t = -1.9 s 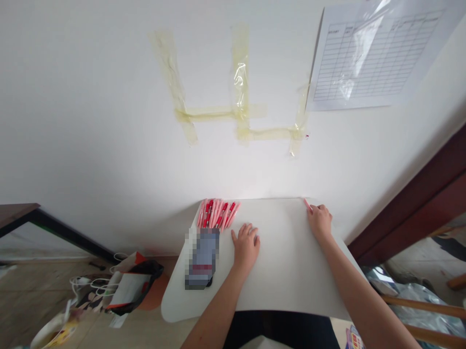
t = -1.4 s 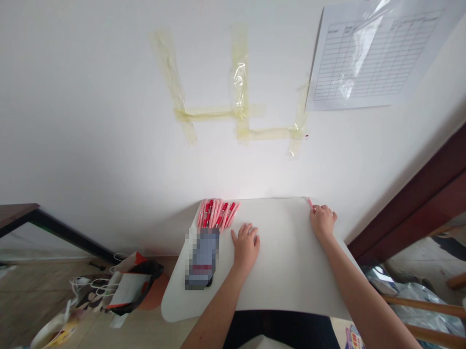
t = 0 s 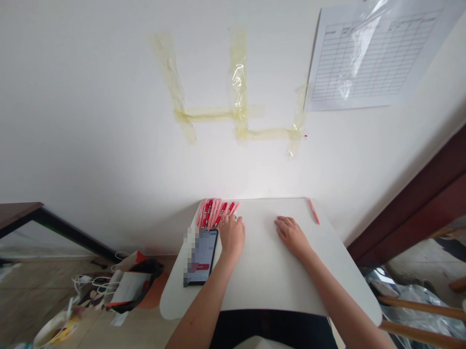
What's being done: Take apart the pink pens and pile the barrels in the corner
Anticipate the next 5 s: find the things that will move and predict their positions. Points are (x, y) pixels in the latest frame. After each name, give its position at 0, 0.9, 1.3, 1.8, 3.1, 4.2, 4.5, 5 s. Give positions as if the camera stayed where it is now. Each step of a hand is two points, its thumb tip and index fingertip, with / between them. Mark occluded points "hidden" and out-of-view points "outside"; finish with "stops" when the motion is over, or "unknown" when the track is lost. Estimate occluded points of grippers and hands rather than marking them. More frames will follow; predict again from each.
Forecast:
pink pen barrel: hidden hidden (263, 223) (265, 233) (266, 234) (268, 231) stops
left hand: (241, 224)/(243, 222) (227, 216)/(229, 215) (252, 229)/(254, 229) (259, 235)/(261, 234) (255, 234)/(260, 235) (255, 231)/(258, 233) stops
right hand: (279, 229)/(273, 222) (279, 229)/(274, 223) (278, 230)/(276, 216) (275, 233)/(270, 229) (278, 231)/(271, 232) (279, 229)/(277, 229) (277, 230)/(277, 221) (280, 228)/(279, 226)

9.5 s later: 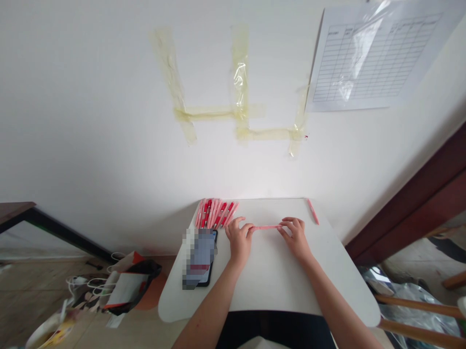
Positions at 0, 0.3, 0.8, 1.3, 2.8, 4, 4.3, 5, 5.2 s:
pink pen barrel: (271, 228) (271, 227) (272, 228) (274, 225) (282, 221) (280, 222) (278, 226) (271, 232) (271, 231)
white pen refill: hidden hidden hidden (260, 225) (259, 221) (251, 218) stops
left hand: (253, 228)/(254, 228) (254, 228)/(255, 227) (254, 228)/(255, 227) (252, 227)/(253, 227) (243, 226)/(245, 226) (248, 229)/(246, 232) (250, 229)/(249, 229) (261, 240)/(261, 237) (261, 239)/(262, 237)
right hand: (279, 228)/(278, 227) (278, 229)/(278, 224) (279, 227)/(278, 227) (283, 225)/(282, 224) (291, 222)/(290, 221) (289, 223)/(288, 222) (286, 224)/(285, 223) (281, 229)/(277, 227) (282, 228)/(278, 227)

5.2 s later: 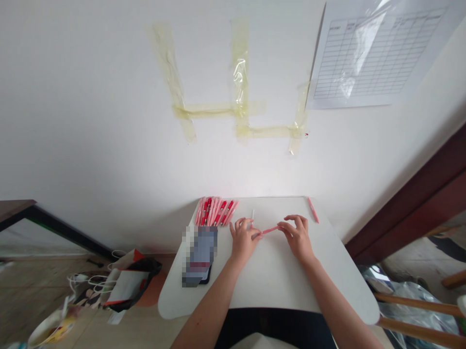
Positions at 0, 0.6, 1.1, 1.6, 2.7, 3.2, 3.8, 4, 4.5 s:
pink pen barrel: (271, 230) (278, 224) (280, 230) (277, 231) (282, 231) (281, 230) hidden hidden hidden
small pink pen end cap: (258, 234) (259, 234) (259, 233) (260, 232) (259, 233) (260, 234) (268, 237) (272, 234) (274, 228)
right hand: (282, 227)/(278, 225) (289, 223)/(285, 220) (290, 223)/(286, 222) (287, 227)/(282, 220) (281, 228)/(288, 228) (282, 225)/(282, 225) (274, 234)/(270, 232) (274, 234)/(271, 234) (279, 226)/(275, 227)

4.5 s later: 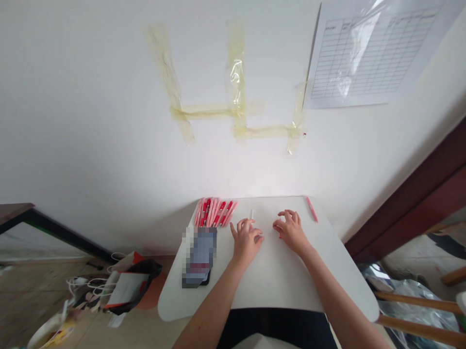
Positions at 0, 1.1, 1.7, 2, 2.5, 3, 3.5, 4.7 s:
left hand: (262, 239)/(262, 236) (255, 238)/(256, 236) (255, 236)/(256, 237) (258, 235)/(257, 236) (255, 237)/(256, 238) (260, 235)/(259, 237) (253, 232)/(256, 230) (251, 230)/(254, 229)
right hand: (278, 226)/(275, 227) (269, 230)/(275, 228) (275, 228)/(278, 228) (276, 227)/(277, 229) (277, 229)/(276, 223) (277, 231)/(272, 226) (265, 236)/(264, 233) (272, 235)/(268, 234)

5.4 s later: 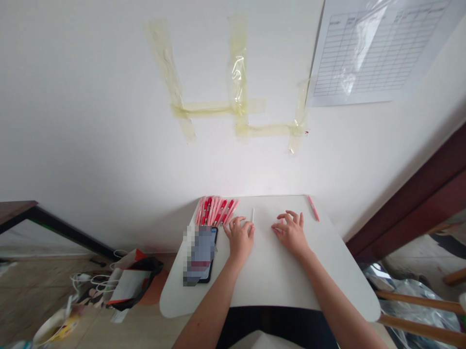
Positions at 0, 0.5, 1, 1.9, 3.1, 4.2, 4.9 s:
white pen refill: (253, 215) (253, 216) (260, 217) (269, 225) (262, 229) (269, 233) hidden
right hand: (275, 228)/(272, 228) (276, 228)/(272, 226) (283, 227)/(279, 225) (284, 223)/(281, 222) (270, 216)/(267, 220) (267, 220)/(270, 223) (268, 221)/(267, 218)

